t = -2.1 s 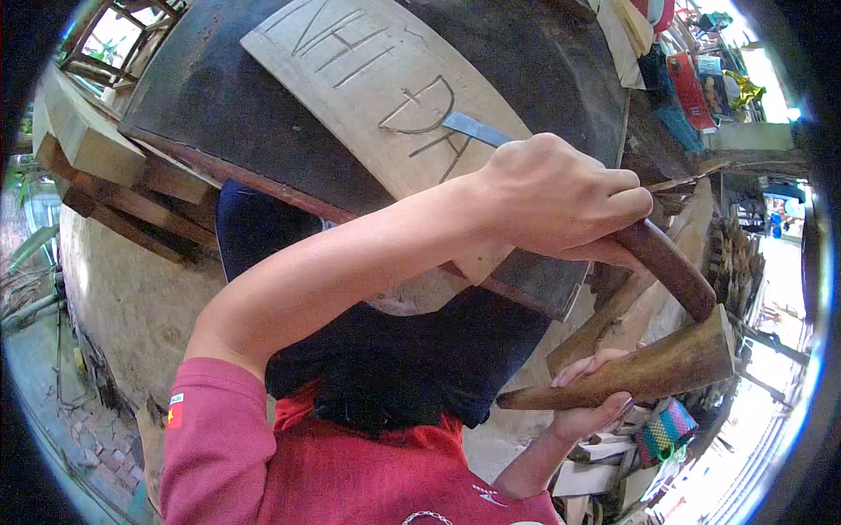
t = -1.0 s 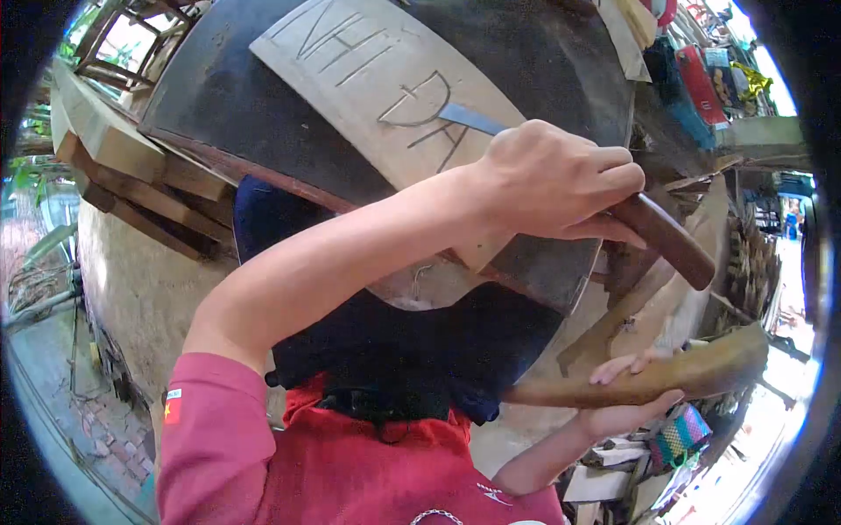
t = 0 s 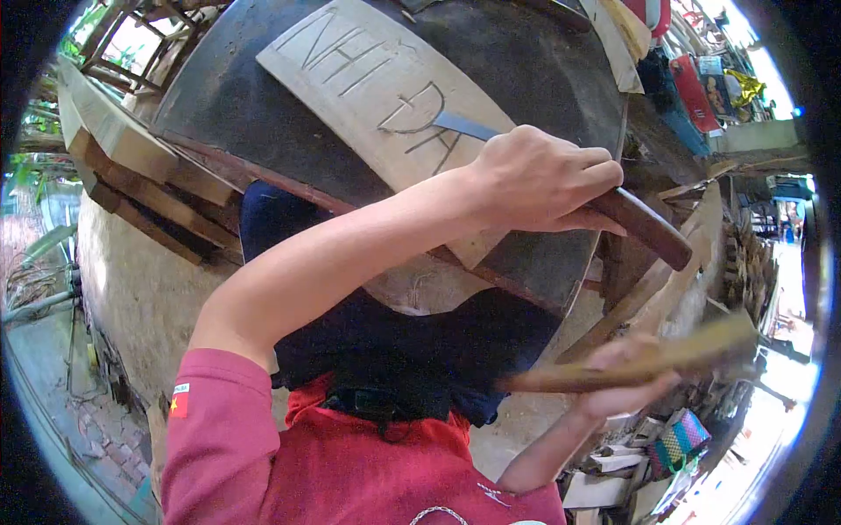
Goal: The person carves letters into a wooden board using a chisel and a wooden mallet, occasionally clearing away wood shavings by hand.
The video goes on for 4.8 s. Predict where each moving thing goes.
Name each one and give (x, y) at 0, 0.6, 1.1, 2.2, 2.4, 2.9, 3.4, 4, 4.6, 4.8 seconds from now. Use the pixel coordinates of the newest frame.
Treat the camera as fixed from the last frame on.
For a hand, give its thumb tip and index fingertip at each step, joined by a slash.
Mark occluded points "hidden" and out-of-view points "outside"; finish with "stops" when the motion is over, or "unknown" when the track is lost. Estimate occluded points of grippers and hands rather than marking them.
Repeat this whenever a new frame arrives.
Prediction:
wooden-handled chisel: (585, 190) (582, 183) (576, 177) (584, 123) (579, 118) (586, 119) (583, 121) stops
wooden club mallet: (641, 367) (653, 368) (648, 368) (639, 345) (640, 344) (640, 341) (642, 339) (692, 315) (687, 325) (682, 326)
left hand: (609, 234)/(599, 182) (603, 221)/(590, 169) (605, 222)/(592, 168) (625, 152)/(623, 119) (622, 144)/(620, 112) (627, 147)/(621, 116) (630, 150)/(622, 117) (627, 149)/(619, 119) (625, 142)/(611, 120) (625, 145)/(611, 123)
right hand: (676, 377)/(653, 335) (687, 377)/(667, 330) (686, 372)/(654, 343) (664, 343)/(647, 317) (664, 341)/(648, 314) (664, 336)/(647, 308) (671, 337)/(652, 306) (734, 279)/(708, 250) (735, 282)/(710, 255) (724, 296)/(706, 287)

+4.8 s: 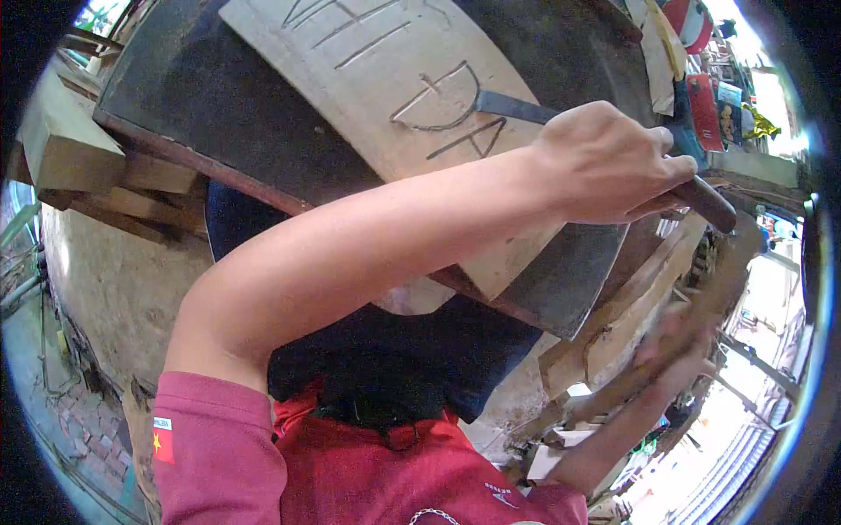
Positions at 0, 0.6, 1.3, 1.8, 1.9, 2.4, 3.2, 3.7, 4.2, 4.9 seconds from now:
wooden-handled chisel: (636, 160) (624, 155) (616, 147) (632, 198) (622, 305) (329, 164) (486, 308) (633, 326) (631, 291) (638, 290)
wooden club mallet: (668, 348) (651, 344) (656, 348) (629, 351) (623, 345) (611, 282) (588, 384) (593, 404) (588, 390) (644, 408)
lettered wooden board: (424, 115) (424, 115) (424, 115) (424, 115) (424, 115) (423, 122) (450, 227) stops
left hand: (680, 206)/(670, 174) (668, 202)/(666, 164) (660, 196)/(658, 158) (646, 237)/(649, 215) (627, 292)/(634, 279) (308, 202)/(305, 122) (468, 307)/(489, 280) (643, 366)/(665, 342) (652, 344)/(664, 306) (667, 338)/(661, 297)
right hand: (710, 331)/(694, 315) (702, 312)/(674, 291) (708, 316)/(673, 307) (678, 318)/(646, 296) (669, 321)/(641, 299) (643, 266)/(611, 234) (609, 389)/(588, 349) (646, 389)/(611, 368) (640, 366)/(613, 337) (679, 412)/(668, 369)

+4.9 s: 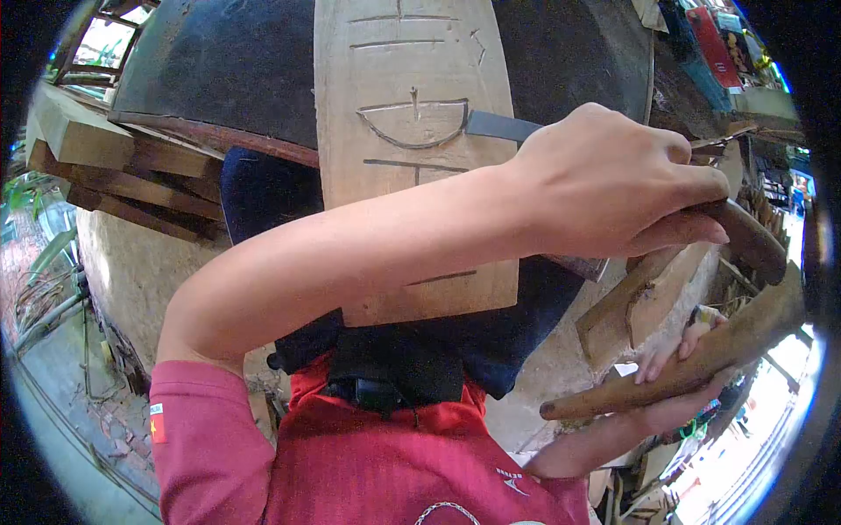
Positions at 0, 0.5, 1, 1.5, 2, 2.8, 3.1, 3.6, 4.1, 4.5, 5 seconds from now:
wooden-handled chisel: (657, 186) (645, 182) (624, 177) (636, 172) (637, 158) (627, 145) (625, 142) (606, 140) (589, 151) (608, 160) (617, 163)
wooden club mallet: (694, 367) (699, 378) (677, 347) (697, 365) (691, 349) (671, 337) (666, 330) (670, 343) (659, 327) (634, 319) (578, 293)
left hand: (707, 243)/(689, 196) (696, 237)/(677, 195) (674, 230)/(668, 189) (694, 229)/(670, 188) (698, 217)/(673, 178) (690, 201)/(678, 155) (691, 197)/(677, 152) (668, 191)/(648, 153) (647, 188)/(624, 155) (648, 194)/(636, 154) (643, 198)/(638, 159)
right hand: (735, 369)/(719, 315) (731, 380)/(719, 331) (705, 350)/(685, 317) (746, 357)/(725, 313) (713, 352)/(687, 317) (695, 335)/(671, 295) (702, 331)/(669, 306) (711, 337)/(669, 327) (690, 329)/(661, 304) (670, 304)/(644, 287) (578, 271)/(588, 271)

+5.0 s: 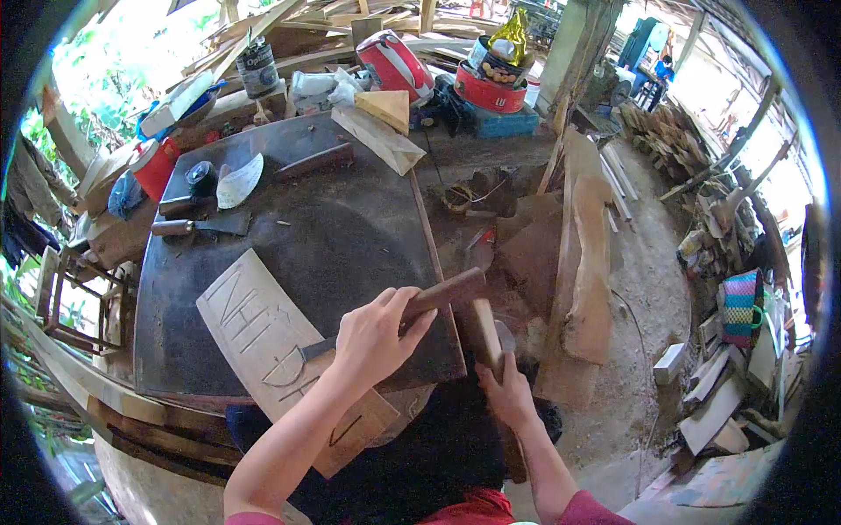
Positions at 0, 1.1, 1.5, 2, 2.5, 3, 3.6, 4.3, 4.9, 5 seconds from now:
wooden-handled chisel: (401, 312) (403, 314) (399, 317) (398, 316) (424, 324) (379, 419) (166, 490) (164, 473) (163, 454) (150, 462)
wooden club mallet: (499, 381) (489, 434) (504, 432) (508, 405) (507, 410) (509, 411) (510, 413) (614, 343) (663, 246) (720, 266)
left hand: (431, 315)/(416, 295) (432, 320)/(417, 298) (430, 321)/(414, 298) (429, 320)/(414, 295) (446, 336)/(438, 310) (417, 384)/(382, 394) (155, 507)/(182, 490) (164, 482)/(174, 469) (165, 472)/(173, 460) (165, 474)/(178, 464)
right hand: (482, 369)/(499, 360) (476, 441)/(501, 413) (492, 430)/(507, 412) (512, 389)/(493, 391) (510, 391)/(492, 391) (512, 393)/(491, 397) (513, 397)/(495, 404) (611, 341)/(607, 311) (571, 313)/(578, 328) (582, 312)/(581, 326)

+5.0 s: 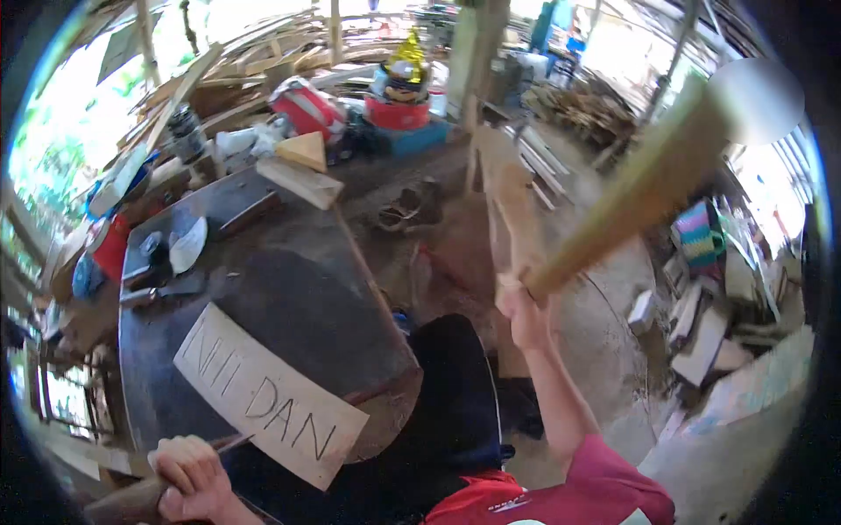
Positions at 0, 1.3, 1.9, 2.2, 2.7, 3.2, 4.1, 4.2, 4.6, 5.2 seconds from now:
wooden-handled chisel: (160, 488) (153, 511) (160, 492) (163, 498) (170, 494) (177, 497) (172, 519) outside (173, 478) (215, 443)
wooden club mallet: (628, 203) (496, 264) (454, 291) (460, 289) (458, 288) (463, 286) (539, 256) (506, 277) (440, 317) (443, 317)
left hand: (173, 493)/(185, 490) (173, 514)/(186, 509) (172, 488)/(143, 415) (170, 494)/(152, 445) (168, 495)/(172, 484) (180, 498)/(190, 500) outside outside (204, 467)/(204, 490) (227, 436)/(208, 432)
right hand: (504, 284)/(508, 297) (478, 340)/(489, 337) (454, 346)/(463, 357) (454, 346)/(461, 357) (454, 345)/(462, 356) (457, 347)/(463, 357) (502, 296)/(503, 301) (489, 317)/(495, 323) (450, 357)/(454, 359) (445, 357)/(454, 360)

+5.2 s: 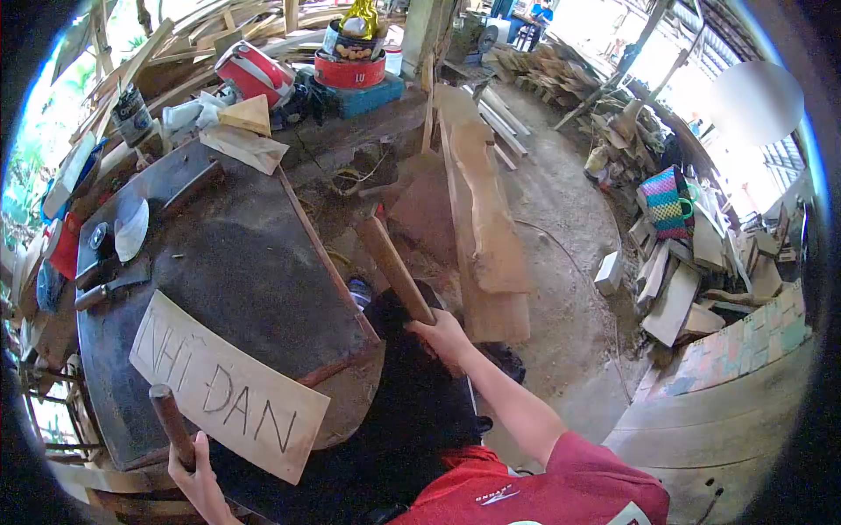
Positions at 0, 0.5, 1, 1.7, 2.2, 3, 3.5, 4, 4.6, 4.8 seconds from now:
wooden-handled chisel: (181, 444) (180, 454) (156, 475) (117, 434) (122, 411) (150, 423) (147, 429) (146, 437) (137, 443) (136, 434)
wooden club mallet: (402, 282) (404, 289) (401, 286) (403, 292) (404, 291) (424, 301) (420, 292) (421, 308) (404, 274) (395, 234)
left hand: (191, 435)/(174, 433) (194, 441)/(198, 453) (164, 465)/(165, 462) (69, 452)/(101, 431) (87, 453)/(105, 413) (115, 462)/(137, 436) (118, 476)/(141, 437) (122, 436)/(147, 446) (122, 422)/(140, 431) (132, 408)/(144, 424)
right hand: (407, 326)/(417, 328) (408, 328)/(414, 325) (406, 326)/(415, 329) (408, 321)/(417, 327) (408, 314)/(418, 329) (413, 317)/(416, 323) (420, 320)/(426, 324) (412, 319)/(419, 327) (419, 295)/(420, 311) (414, 269)/(409, 282)

